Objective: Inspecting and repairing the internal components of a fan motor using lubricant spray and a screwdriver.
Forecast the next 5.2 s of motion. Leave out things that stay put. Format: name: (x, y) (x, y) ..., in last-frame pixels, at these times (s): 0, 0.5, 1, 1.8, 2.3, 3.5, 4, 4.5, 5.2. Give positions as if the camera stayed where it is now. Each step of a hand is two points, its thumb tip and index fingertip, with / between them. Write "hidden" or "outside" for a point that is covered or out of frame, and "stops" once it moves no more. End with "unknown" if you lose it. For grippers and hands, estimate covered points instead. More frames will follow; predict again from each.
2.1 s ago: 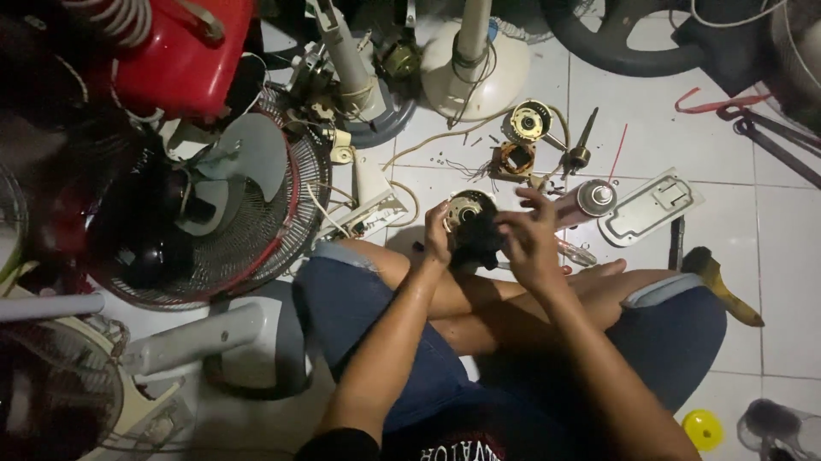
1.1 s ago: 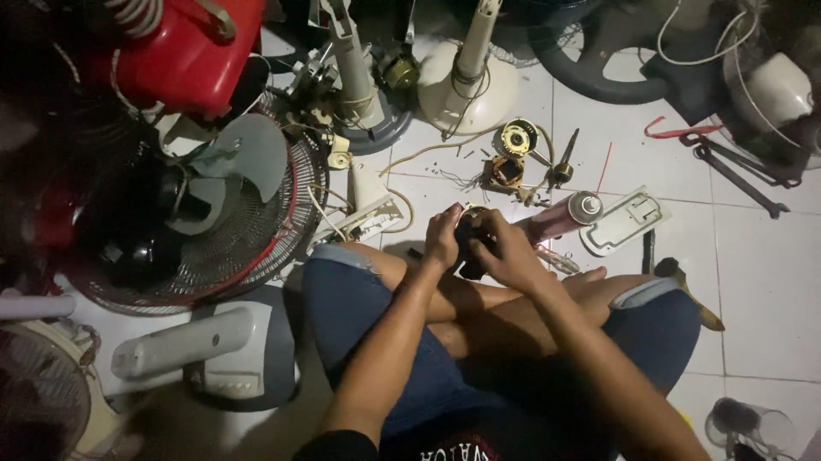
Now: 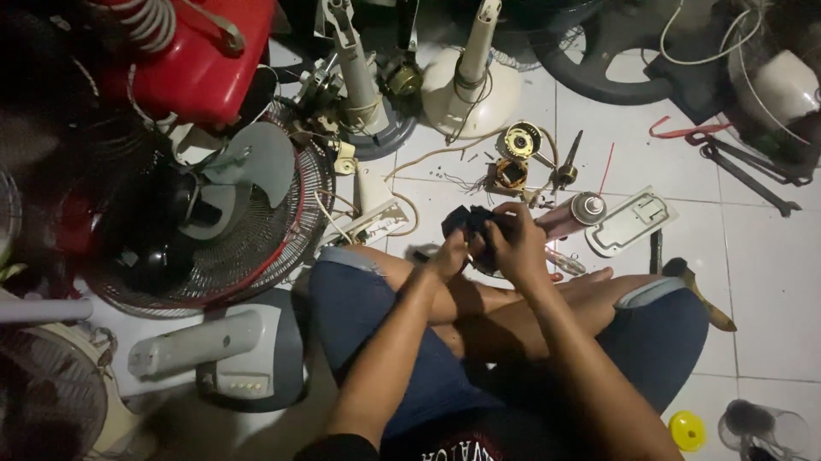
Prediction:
round metal motor end cover: (475, 242) (490, 237) (488, 230) (498, 238) (502, 243) (517, 266) (505, 259) (494, 259) (484, 240)
black cleaning rag: (482, 224) (540, 221) (502, 231) (505, 244) (501, 252) (524, 262) (572, 283) (504, 259) (531, 261)
left hand: (480, 247)/(482, 226) (499, 263)/(488, 209) (506, 251)/(494, 205) (520, 269)/(511, 217) (522, 275)/(514, 218) (515, 254)/(520, 230) (533, 276)/(501, 223) (519, 271)/(492, 234) (511, 253)/(479, 213)
right hand: (485, 226)/(495, 212) (550, 216)/(562, 205) (517, 245)/(505, 235) (502, 263)/(491, 251) (501, 261)/(513, 240) (513, 297)/(523, 285) (603, 282)/(591, 257) (504, 270)/(500, 253) (539, 250)/(547, 232)

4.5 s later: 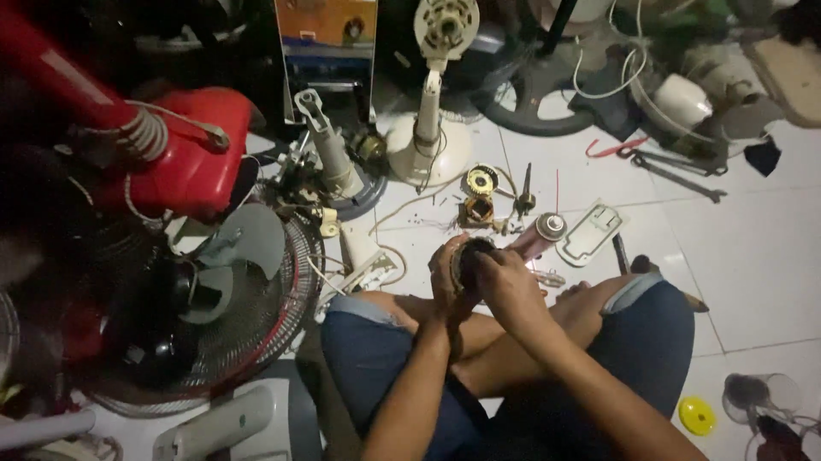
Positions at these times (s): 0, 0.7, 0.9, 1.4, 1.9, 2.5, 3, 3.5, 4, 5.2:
round metal motor end cover: (468, 265) (456, 251) (458, 260) (458, 260) (457, 258) (464, 264) (467, 263) (465, 257) (463, 256) (467, 263)
black cleaning rag: (476, 262) (499, 259) (475, 256) (474, 259) (507, 272) (474, 263) (480, 258) (504, 262) (496, 260) (482, 264)
left hand: (491, 270)/(461, 244) (481, 258)/(445, 229) (479, 260)/(452, 237) (478, 266)/(453, 236) (477, 266)/(447, 235) (478, 262)/(465, 242) (480, 266)/(465, 238) (482, 264)/(458, 233) (477, 260)/(456, 231) (481, 267)/(464, 235)
right hand: (479, 272)/(472, 258) (503, 248)/(505, 231) (480, 279)/(470, 271) (479, 271)/(480, 255) (507, 266)/(509, 258) (464, 276)/(475, 259) (495, 265)/(513, 261) (513, 248)/(529, 245) (506, 250)/(502, 240) (482, 267)/(481, 258)

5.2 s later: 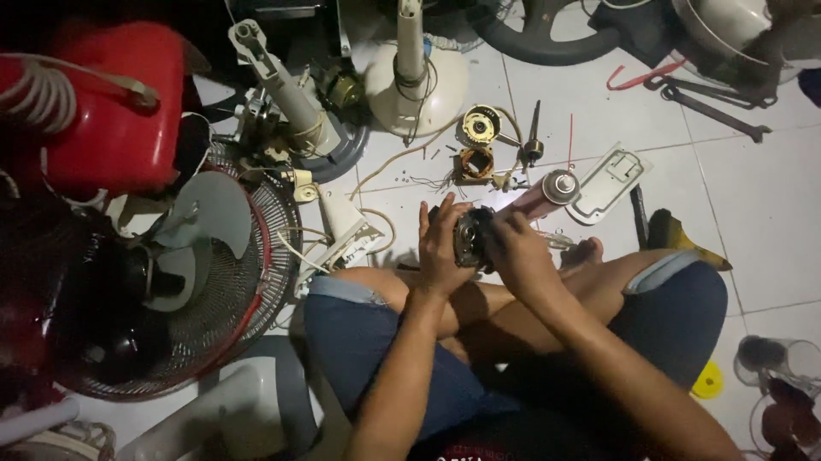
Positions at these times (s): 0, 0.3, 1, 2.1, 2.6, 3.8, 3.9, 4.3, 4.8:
round metal motor end cover: (471, 238) (467, 236) (466, 231) (473, 242) (466, 238) (471, 239) (472, 242) (435, 217) (447, 223)
black cleaning rag: (489, 237) (496, 245) (501, 234) (482, 242) (502, 235) (506, 244) (482, 241) (484, 244) (483, 256)
left hand: (487, 241)/(468, 206) (482, 240)/(458, 207) (486, 239)/(456, 205) (491, 241)/(478, 215) (485, 248)/(459, 210) (489, 244)/(463, 211) (491, 247)/(468, 212) (465, 229)/(411, 197) (475, 228)/(424, 198)
right hand: (489, 241)/(488, 229) (499, 234)/(497, 221) (516, 235)/(513, 213) (486, 250)/(493, 223) (507, 229)/(544, 226) (501, 245)/(517, 239) (485, 262)/(488, 236) (494, 224)/(511, 220) (494, 239)/(495, 235)

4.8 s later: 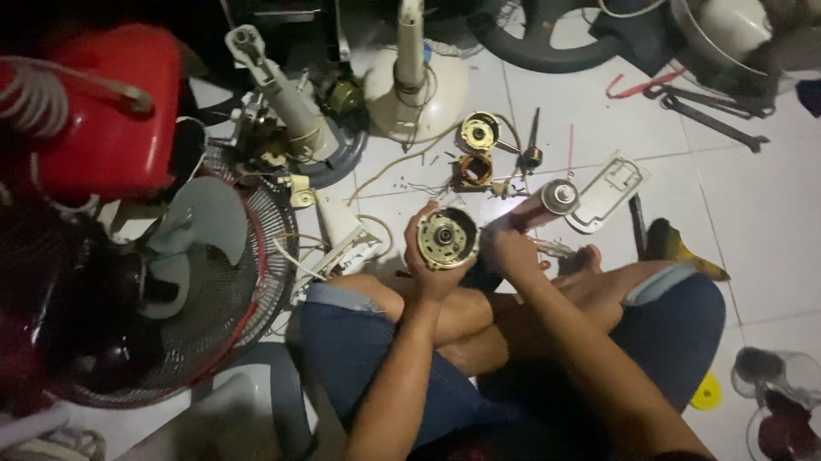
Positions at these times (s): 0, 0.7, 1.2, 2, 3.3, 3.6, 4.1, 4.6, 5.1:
round metal motor end cover: (446, 237) (454, 241) (461, 246) (482, 258) (479, 253) stops
black cleaning rag: (482, 269) (499, 279) stops
red-handled screwdriver: hidden hidden (556, 246) (532, 291) (528, 282) (535, 277) (543, 290) (533, 294) (533, 292)
left hand: (474, 243)/(424, 212) (481, 242)/(438, 214) (484, 250)/(448, 224) (485, 261)/(481, 241) (479, 255)/(483, 232) (481, 258)/(479, 227) (487, 260)/(475, 225) stops
right hand: (493, 251)/(495, 247) (486, 253)/(494, 241) (555, 257)/(556, 235) (529, 304)/(535, 287) (527, 294)/(536, 281) (540, 293)/(549, 278) (550, 303)/(560, 288) (532, 302)/(542, 288) (534, 306)/(544, 290)

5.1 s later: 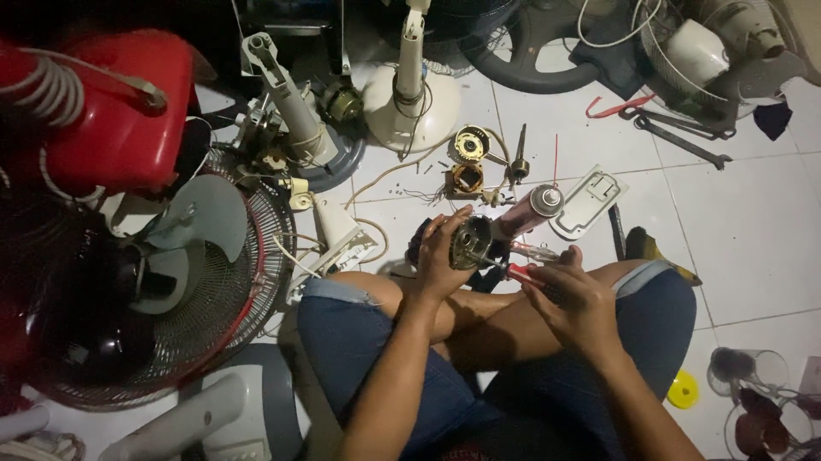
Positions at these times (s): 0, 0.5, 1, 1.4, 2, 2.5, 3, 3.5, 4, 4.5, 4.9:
round metal motor end cover: (470, 242) (470, 244) (471, 244) (477, 245) (481, 248) (485, 250) (479, 248) (485, 249) (486, 255) (483, 251) (479, 253)
red-handled screwdriver: (522, 274) (516, 276) (521, 276) (526, 279) (522, 282) (529, 280) (525, 284) (528, 283) (523, 292) stops
left hand: (480, 249)/(468, 213) (480, 252)/(468, 216) (481, 251)/(471, 219) (480, 254)/(477, 222) (485, 248)/(483, 227) (484, 253)/(485, 228) (480, 256)/(479, 224) (486, 259)/(489, 225) (486, 258)/(489, 228) (486, 257)/(486, 231) (485, 262)/(479, 229)
right hand: (523, 286)/(531, 271) (527, 286)/(518, 269) (524, 297)/(525, 276) (527, 293)/(534, 270) (538, 282)/(527, 291) (546, 277)/(549, 296) (521, 298)/(526, 271) (532, 285)/(524, 288) (540, 288)/(528, 300) (538, 284)/(528, 300) (527, 296)/(530, 280)

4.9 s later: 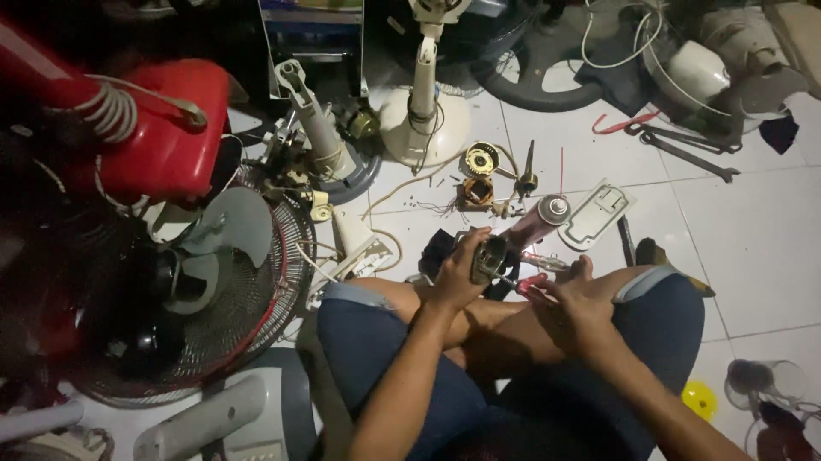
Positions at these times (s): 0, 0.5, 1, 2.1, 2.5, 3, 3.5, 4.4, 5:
round metal motor end cover: (489, 259) (494, 261) (499, 264) (473, 256) (480, 264) (472, 256) (473, 258) (471, 259) (469, 266)
red-handled screwdriver: (529, 289) (533, 294) (532, 296) (533, 286) (519, 284) (518, 283) (524, 284) (515, 280) (532, 265)
left hand: (495, 268)/(487, 235) (497, 266)/(496, 235) (500, 272)/(499, 242) (494, 265)/(465, 233) (493, 269)/(471, 239) (495, 269)/(465, 233) (492, 267)/(468, 234) (485, 275)/(462, 234) (491, 288)/(465, 237)
right hand: (536, 300)/(538, 284) (531, 306)/(535, 285) (543, 304)/(541, 289) (538, 305)/(540, 283) (520, 304)/(523, 286) (527, 304)/(520, 281) (538, 297)/(530, 282) (521, 302)/(517, 276) (549, 273)/(548, 258)

